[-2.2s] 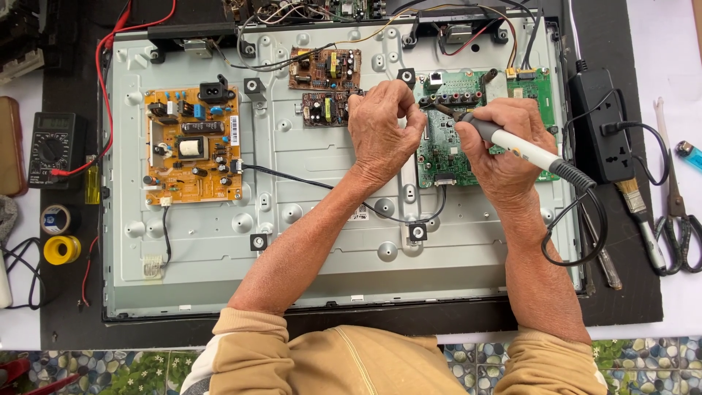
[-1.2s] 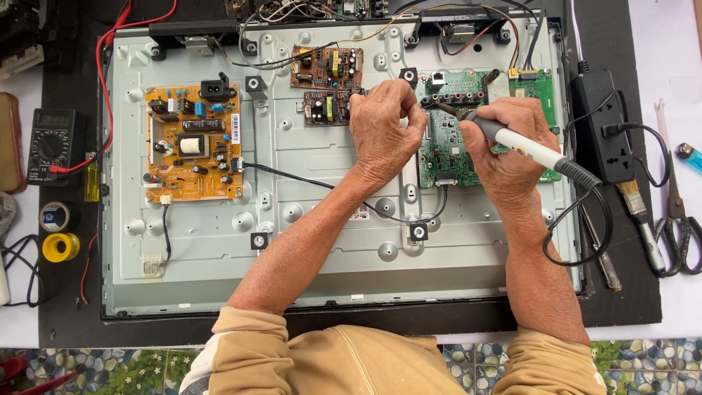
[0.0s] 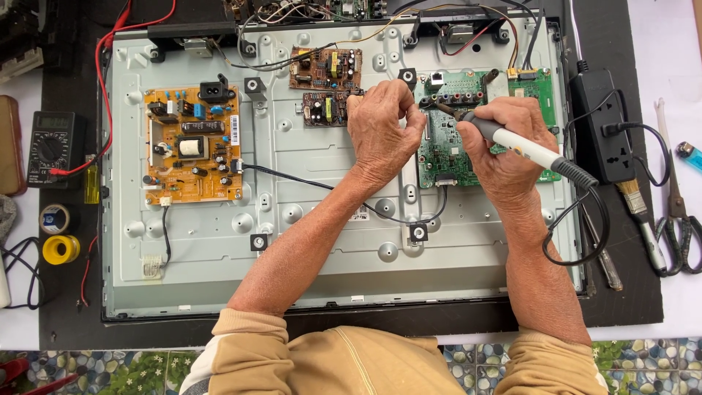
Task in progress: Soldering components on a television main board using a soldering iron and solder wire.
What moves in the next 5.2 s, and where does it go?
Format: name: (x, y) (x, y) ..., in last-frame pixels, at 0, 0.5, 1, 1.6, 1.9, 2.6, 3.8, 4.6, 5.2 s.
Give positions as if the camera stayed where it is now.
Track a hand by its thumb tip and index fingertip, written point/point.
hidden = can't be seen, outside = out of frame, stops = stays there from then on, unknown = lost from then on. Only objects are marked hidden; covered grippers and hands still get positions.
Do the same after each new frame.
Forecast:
white and grey soldering iron: (511, 140) (512, 142) (511, 141) (519, 146) (571, 148) (503, 157) (476, 172) (527, 148) (561, 154)
left hand: (414, 110)/(407, 113) (412, 111)/(407, 114) (412, 111)/(407, 113) (413, 110)/(408, 113) (415, 115)/(413, 118) (443, 106)/(443, 105) (430, 117)/(424, 122) (439, 114)/(450, 110) (445, 105)/(449, 103)
right hand: (459, 118)/(480, 109) (460, 119)/(480, 108) (459, 120)/(478, 110) (463, 123)/(486, 113) (535, 126)/(520, 134) (476, 114)/(478, 103) (444, 124)/(457, 132) (484, 102)/(482, 122) (518, 113)/(506, 117)

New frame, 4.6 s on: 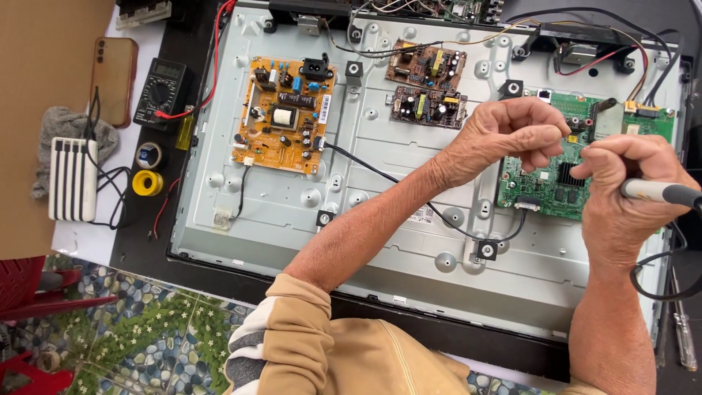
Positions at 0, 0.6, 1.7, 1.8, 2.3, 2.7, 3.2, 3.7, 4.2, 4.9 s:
white and grey soldering iron: (642, 190) (691, 204) (686, 167) (664, 165) (638, 157) (634, 156) (623, 155) (621, 156) (637, 167) (630, 168)
left hand: (553, 133)/(565, 132) (560, 125)/(563, 124) (513, 128)/(512, 126) (515, 129)/(512, 128) (509, 128)/(508, 128) (508, 131)/(506, 132) (506, 131)/(505, 133) (510, 136)/(508, 139) (514, 129)/(511, 129) (514, 122)/(509, 123)
right hand: (601, 131)/(592, 152) (650, 150)/(628, 152) (603, 138)/(625, 131) (588, 138)/(612, 133) (570, 136)/(590, 134) (562, 136)/(584, 134) (560, 139)/(577, 132) (559, 139)/(575, 134) (573, 139)/(588, 137) (571, 137)/(588, 138)

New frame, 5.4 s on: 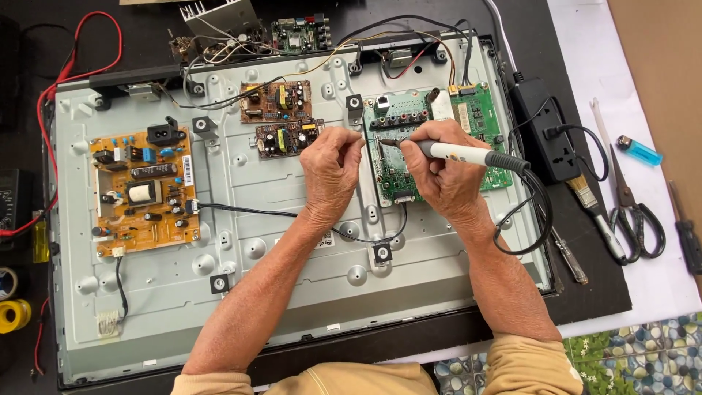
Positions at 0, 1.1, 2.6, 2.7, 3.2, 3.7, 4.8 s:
short thin solder wire: (366, 140) (365, 140) (372, 126) stops
left hand: (362, 136)/(359, 138) (360, 137)/(359, 139) (369, 122)/(366, 124) stops
right hand: (400, 138)/(413, 137) (402, 137)/(413, 134) (413, 131)/(426, 124) stops

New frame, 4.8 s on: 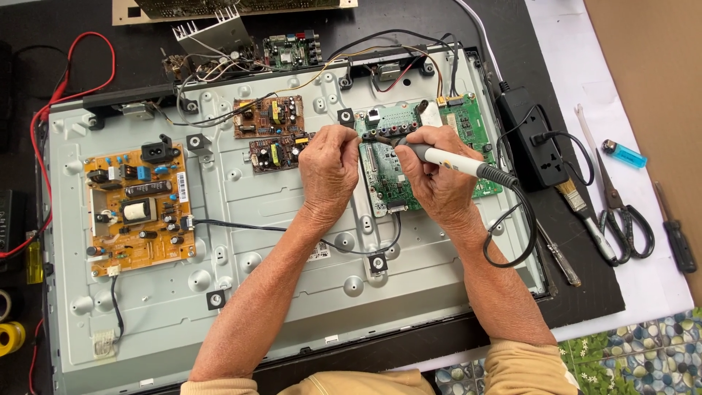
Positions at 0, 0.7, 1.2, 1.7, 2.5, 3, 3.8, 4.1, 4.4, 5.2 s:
right hand: (398, 144)/(411, 139) (400, 144)/(411, 139) (401, 144)/(412, 139) (399, 144)/(411, 139) (412, 136)/(419, 137) (410, 134)/(419, 134) (407, 138)/(419, 135) (409, 138)/(421, 137) stops

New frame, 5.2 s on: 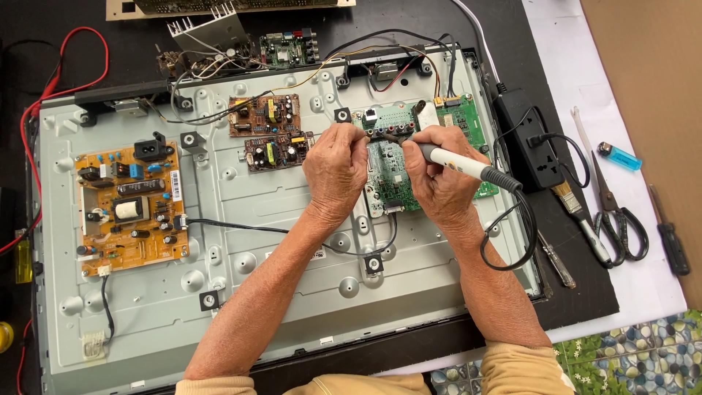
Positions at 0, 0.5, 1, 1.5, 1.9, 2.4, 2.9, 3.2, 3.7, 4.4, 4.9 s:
white and grey soldering iron: (445, 158) (458, 158) (452, 158) (454, 156) (454, 155) (459, 154) (463, 159) (467, 160) (474, 158) (522, 187) (498, 210)
short thin solder wire: hidden hidden hidden hidden hidden hidden hidden hidden (354, 160) (386, 185) (391, 185)
left hand: (363, 136)/(361, 141) (371, 135)/(368, 139) (373, 136)/(370, 142) (373, 137)/(370, 141) (372, 137)/(369, 142) (372, 136)/(370, 141) (375, 137)/(372, 140) (372, 137)/(368, 141) (349, 160)/(344, 166) (378, 186)/(376, 191) (386, 185)/(381, 187)
right hand: (407, 137)/(418, 137) (424, 133)/(429, 136) (415, 134)/(422, 139) (417, 133)/(425, 136) (417, 134)/(424, 137) (422, 134)/(427, 137) (422, 135)/(429, 136) (424, 138)/(433, 139) (426, 136)/(433, 136) (472, 179)/(479, 168) (457, 193)/(466, 186)

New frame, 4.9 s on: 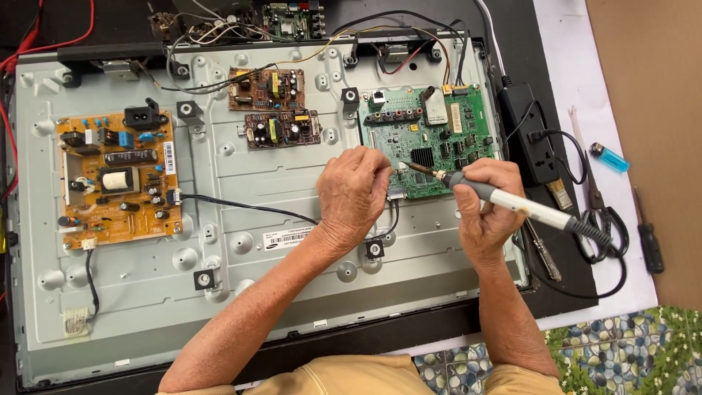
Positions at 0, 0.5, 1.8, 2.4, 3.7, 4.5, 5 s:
white and grey soldering iron: (502, 197) (512, 209) (519, 222) (506, 219) (492, 223) (484, 225) (483, 227)
left hand: (389, 168)/(384, 170) (393, 172)/(384, 175) (393, 169)/(385, 172) (401, 168)/(393, 170) stops
right hand: (463, 179)/(471, 173) (472, 188)/(478, 183) (487, 194)/(494, 192) (468, 197)/(479, 192) (454, 198)/(469, 194) (449, 200)/(462, 195) (446, 202)/(460, 197)

